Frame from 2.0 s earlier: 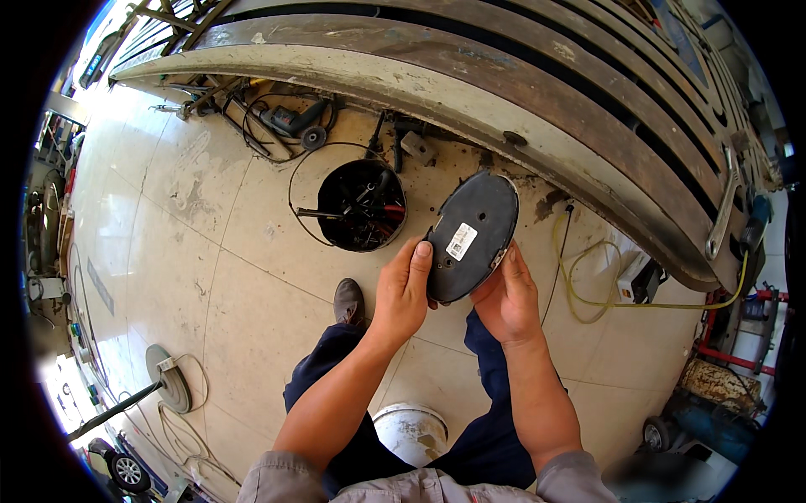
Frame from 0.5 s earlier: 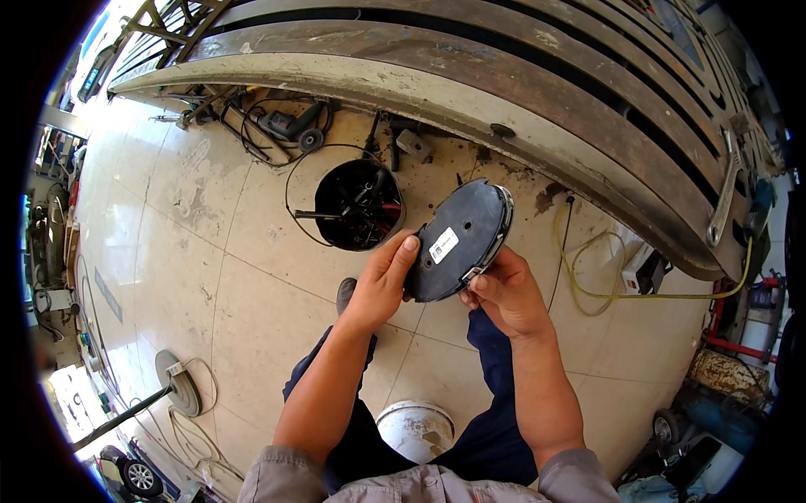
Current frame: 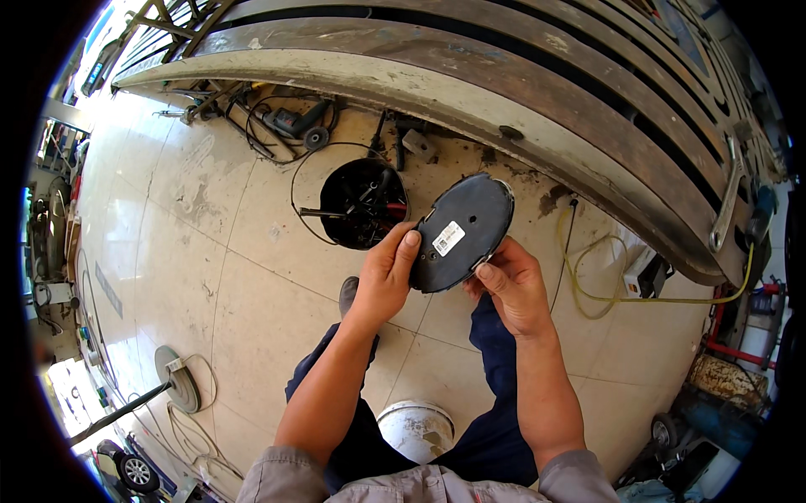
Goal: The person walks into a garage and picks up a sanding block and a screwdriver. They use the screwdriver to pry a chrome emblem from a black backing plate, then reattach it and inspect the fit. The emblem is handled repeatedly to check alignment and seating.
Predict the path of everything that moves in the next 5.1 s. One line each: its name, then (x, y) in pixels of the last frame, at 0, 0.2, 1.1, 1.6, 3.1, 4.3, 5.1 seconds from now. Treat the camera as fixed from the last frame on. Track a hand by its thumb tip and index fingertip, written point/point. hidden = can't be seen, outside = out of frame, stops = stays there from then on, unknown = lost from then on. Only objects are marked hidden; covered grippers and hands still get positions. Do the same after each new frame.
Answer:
oval chrome emblem with black backing plate: (461, 234) (467, 236) (470, 242) (472, 238) (474, 252) (449, 274) (430, 252)
left hand: (414, 232)/(428, 234) (422, 236)/(428, 232) (425, 237)/(438, 254) (431, 237)/(432, 233) (447, 260)/(442, 250) (444, 251)/(444, 251) (413, 230)/(412, 225)
right hand: (480, 266)/(477, 256) (473, 266)/(476, 241) (473, 283)/(470, 255) (480, 252)/(479, 240) (512, 236)/(494, 228) (475, 253)/(466, 249) (457, 269)/(452, 261)

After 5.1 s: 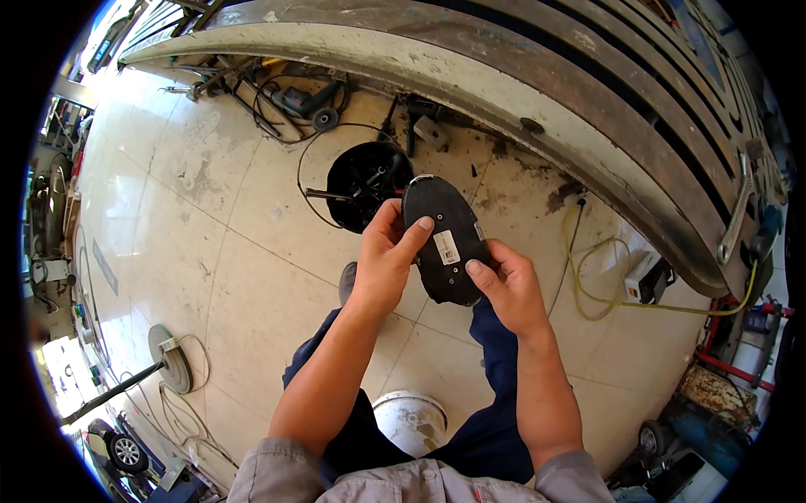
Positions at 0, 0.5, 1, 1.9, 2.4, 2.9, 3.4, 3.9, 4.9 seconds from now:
oval chrome emblem with black backing plate: (445, 240) (452, 235) (450, 223) (468, 224) (468, 225) (464, 250) (464, 256) (485, 273) (470, 283)
left hand: (428, 217)/(427, 211) (429, 221)/(428, 203) (417, 215)/(419, 199) (434, 246)/(418, 185) (400, 216)/(418, 200) (400, 217)/(416, 237) (400, 229)/(411, 246) (424, 235)/(439, 260) (390, 218)/(416, 250)
right hand: (472, 260)/(465, 251) (487, 257)/(478, 249) (515, 235)/(483, 235) (533, 245)/(525, 206) (533, 238)/(527, 208) (524, 245)/(515, 237) (527, 255)/(518, 242) (554, 241)/(533, 260) (571, 246)/(536, 278)

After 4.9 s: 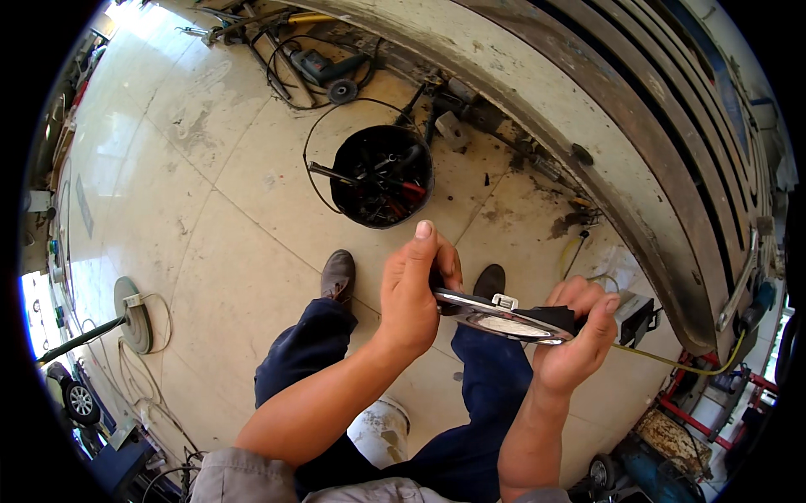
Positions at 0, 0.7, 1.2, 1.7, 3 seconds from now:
oval chrome emblem with black backing plate: (502, 318) (498, 308) (489, 291) (476, 263) (487, 261)
left hand: (423, 223)/(442, 266) (429, 218)/(435, 266) (421, 210)/(444, 247) (393, 198)/(423, 223) (442, 242)/(439, 254)
right hand: (615, 299)/(569, 323) (596, 277)/(561, 310) (578, 255)/(540, 274) (564, 258)/(539, 245) (552, 252)/(539, 235)

